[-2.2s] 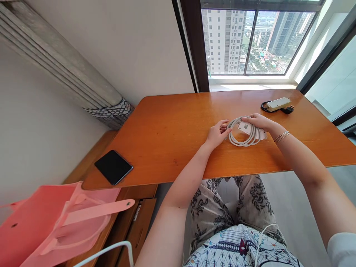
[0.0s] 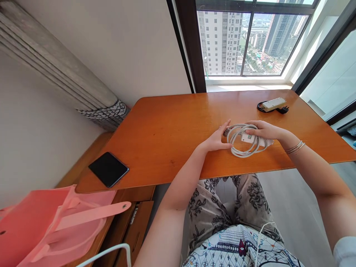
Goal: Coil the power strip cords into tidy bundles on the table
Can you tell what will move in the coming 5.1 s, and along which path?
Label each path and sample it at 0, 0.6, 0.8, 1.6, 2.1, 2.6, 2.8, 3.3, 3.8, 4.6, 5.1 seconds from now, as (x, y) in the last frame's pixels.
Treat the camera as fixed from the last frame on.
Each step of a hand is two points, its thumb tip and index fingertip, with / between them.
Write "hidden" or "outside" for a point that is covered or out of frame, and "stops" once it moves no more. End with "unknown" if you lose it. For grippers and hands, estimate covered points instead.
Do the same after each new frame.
white power strip with white cord: (249, 139) (240, 133) (240, 132) (243, 136) (241, 136) (244, 137) (243, 137) (242, 137) (243, 138) (287, 119) (280, 133)
left hand: (234, 146)/(233, 122) (223, 130)/(223, 120) (223, 128)/(226, 117) (234, 133)/(226, 130) (234, 133)/(228, 129) (234, 138)/(230, 130) (235, 140)/(228, 131) (234, 138)/(225, 135) (229, 137)/(227, 132) (229, 137)/(229, 133) (229, 138)/(230, 136)
right hand: (243, 133)/(241, 132) (234, 121)/(237, 126) (234, 120)/(236, 124) (236, 124)/(234, 128) (235, 125)/(234, 127) (237, 126)/(236, 128) (236, 127)/(234, 128) (234, 128)/(234, 129) (236, 131)/(235, 130) (291, 118)/(294, 111) (281, 143)/(279, 132)

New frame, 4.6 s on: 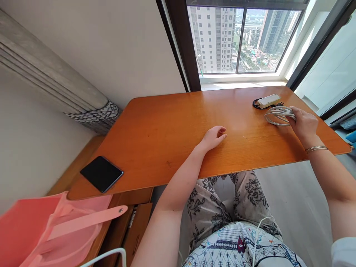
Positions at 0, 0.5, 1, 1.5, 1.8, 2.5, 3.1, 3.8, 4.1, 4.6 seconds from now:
white power strip with white cord: (282, 115) (276, 130) (279, 129) (286, 123) (292, 121) (296, 124) stops
right hand: (286, 115)/(289, 108) (277, 139)/(275, 128) (269, 140)/(265, 133) (276, 133)/(272, 128) (279, 132)/(277, 126) (243, 115)/(248, 109) (252, 107)/(258, 105) (226, 129)/(223, 126) (223, 136)/(220, 131) (223, 136)/(220, 131)

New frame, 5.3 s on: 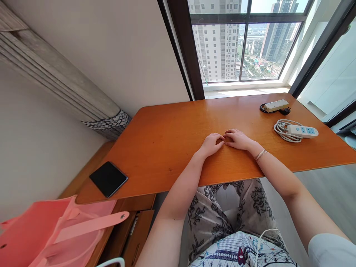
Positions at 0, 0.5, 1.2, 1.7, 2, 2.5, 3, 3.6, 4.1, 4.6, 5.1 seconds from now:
white power strip with white cord: (299, 131) (299, 131) (290, 129) (280, 125) (243, 125) (251, 127) (259, 127) (224, 142) (259, 135) (302, 125) (302, 120)
left hand: (223, 142)/(224, 141) (222, 142)/(224, 141) (223, 141)/(225, 141) (223, 140)/(224, 140) (220, 133)/(220, 127) (201, 120)/(202, 125) (162, 124)/(167, 120) (173, 123)/(173, 122) (177, 120)/(180, 119) (174, 144)/(172, 138) (162, 145)/(165, 144)
right hand: (225, 143)/(223, 138) (228, 137)/(225, 130) (280, 139)/(287, 124) (274, 126)/(279, 122) (241, 115)/(243, 116) (257, 106)/(252, 113) (262, 108)/(265, 110) (223, 151)/(220, 142) (261, 141)/(258, 139) (289, 130)/(285, 132) (289, 129)/(282, 130)

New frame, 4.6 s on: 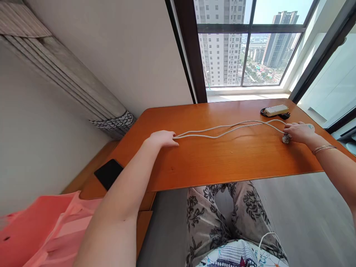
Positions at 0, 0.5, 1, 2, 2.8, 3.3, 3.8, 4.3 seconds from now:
white power strip with white cord: (300, 128) (300, 124) (287, 133) (298, 126) (301, 127) stops
cream power strip with black cord: (276, 111) (276, 111) (276, 111) (276, 111) (279, 109) (274, 111) (250, 99) (269, 113)
left hand: (176, 144)/(174, 138) (164, 145)/(167, 144) (157, 146)/(161, 135) (156, 137)/(158, 134) (218, 142)/(223, 134) (225, 149)/(230, 144) (224, 129)/(214, 119) (181, 108)/(182, 115)
right hand: (289, 133)/(284, 136) (288, 133)/(282, 134) (283, 137)/(277, 130) (284, 131)/(281, 131) (266, 115)/(266, 107) (266, 114)/(265, 108) (245, 109)/(245, 90) (265, 118)/(264, 105)

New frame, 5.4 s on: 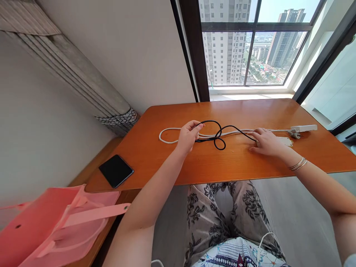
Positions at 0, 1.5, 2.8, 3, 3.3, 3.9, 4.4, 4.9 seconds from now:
left hand: (204, 125)/(200, 127) (220, 130)/(217, 136) (204, 123)/(206, 125) (206, 124)/(210, 127) (206, 121)/(211, 124) (243, 169)/(235, 151) (235, 149)/(230, 145) (218, 158)/(223, 159)
right hand: (250, 147)/(247, 136) (224, 146)/(226, 148) (242, 149)/(238, 147) (241, 146)/(235, 143) (240, 148)/(233, 142) (242, 147)/(236, 137) (239, 154)/(233, 151) (245, 148)/(241, 136)

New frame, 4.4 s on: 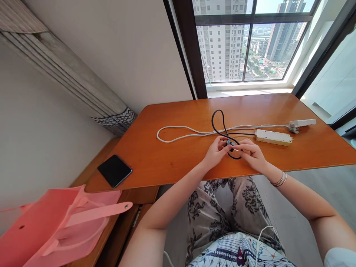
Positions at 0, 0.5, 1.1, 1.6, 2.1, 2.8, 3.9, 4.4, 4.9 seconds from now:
white power strip with white cord: (303, 123) (303, 123) (303, 123) (303, 123) (303, 123) (303, 123) (300, 121) (293, 121) (280, 127)
cream power strip with black cord: (274, 137) (274, 138) (278, 145) (285, 143) (329, 132) (323, 129) (319, 132) (317, 132) (317, 135)
left hand: (233, 146)/(228, 142) (216, 155)/(221, 156) (190, 130)/(194, 136) (230, 147)/(232, 149) (153, 117)/(155, 118) (156, 132)/(152, 137) (197, 134)/(200, 134) (191, 124)/(196, 126) (197, 139)/(195, 139)
right hand: (237, 150)/(230, 148) (244, 145)/(239, 133) (266, 146)/(262, 140) (271, 146)/(267, 139) (307, 123)/(311, 117) (301, 124)/(305, 117) (225, 135)/(222, 126) (241, 123)/(249, 127) (265, 94)/(271, 99)

